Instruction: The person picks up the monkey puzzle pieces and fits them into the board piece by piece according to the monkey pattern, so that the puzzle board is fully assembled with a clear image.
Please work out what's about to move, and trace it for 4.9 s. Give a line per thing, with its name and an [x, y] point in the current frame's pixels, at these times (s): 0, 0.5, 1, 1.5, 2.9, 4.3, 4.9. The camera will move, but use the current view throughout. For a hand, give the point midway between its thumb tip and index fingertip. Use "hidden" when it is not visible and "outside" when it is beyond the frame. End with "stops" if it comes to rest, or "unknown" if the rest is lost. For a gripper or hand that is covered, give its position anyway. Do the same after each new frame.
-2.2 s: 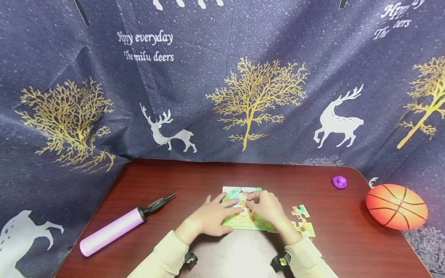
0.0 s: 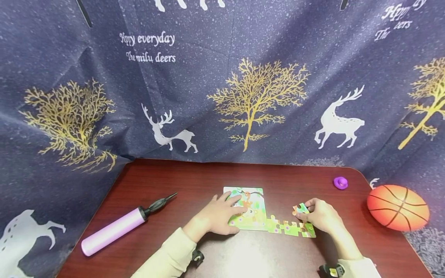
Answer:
white, green and orange puzzle piece: [300, 209] [302, 209] [302, 209] [294, 205] [257, 206] stops
right hand: [301, 212] [301, 212] [306, 207] [298, 201] [260, 205] [266, 206] [275, 225]

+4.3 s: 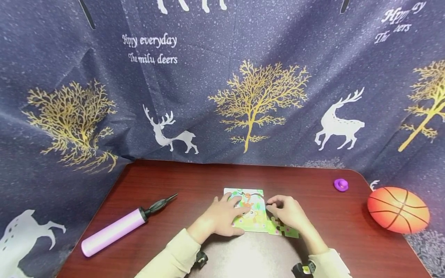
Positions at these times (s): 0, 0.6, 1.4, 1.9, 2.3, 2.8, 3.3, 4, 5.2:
green corner puzzle piece with flower: [273, 228] [273, 228] [274, 225] [276, 225] [276, 224] [264, 216] [243, 215] [233, 217] [231, 219]
left hand: [247, 220] [249, 221] [250, 217] [233, 215] stops
right hand: [267, 207] [275, 226] [277, 230] [279, 228] [279, 221] [267, 214] [246, 211] [236, 213] [246, 211]

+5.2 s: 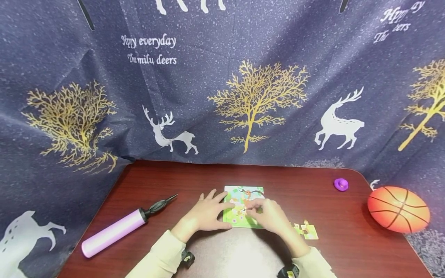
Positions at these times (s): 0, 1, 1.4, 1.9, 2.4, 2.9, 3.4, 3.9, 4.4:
green and orange edge puzzle piece: [296, 228] [292, 230] [292, 231] [293, 232] [292, 229] [285, 223] [268, 219] [251, 217] [245, 218]
left hand: [233, 216] [233, 214] [233, 214] [234, 207] stops
right hand: [246, 211] [293, 234] [293, 236] [294, 236] [293, 234] [286, 222] [268, 215] [250, 214] [243, 214]

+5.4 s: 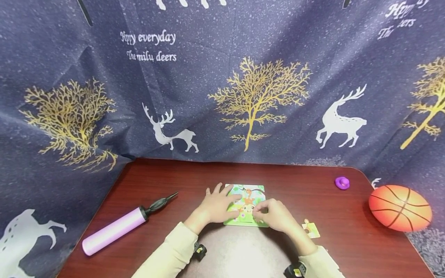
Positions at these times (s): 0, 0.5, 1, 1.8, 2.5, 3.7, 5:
yellow-green corner puzzle piece: [311, 230] [311, 230] [311, 230] [311, 230] [311, 232] [310, 230] [265, 215]
left hand: [240, 205] [243, 205] [243, 204] [248, 205] [251, 205] stops
right hand: [253, 216] [253, 217] [253, 217] [289, 219] [314, 237] [313, 231] [269, 212]

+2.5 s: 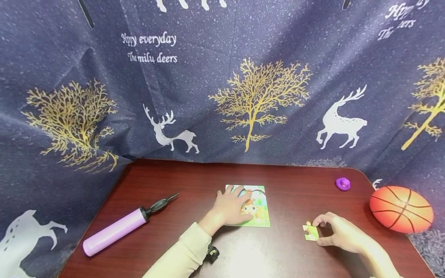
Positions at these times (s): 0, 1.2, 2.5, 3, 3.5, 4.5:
yellow-green corner puzzle piece: [311, 232] [310, 231] [266, 215] [260, 217] stops
right hand: [315, 238] [314, 232] [270, 213] [263, 214] stops

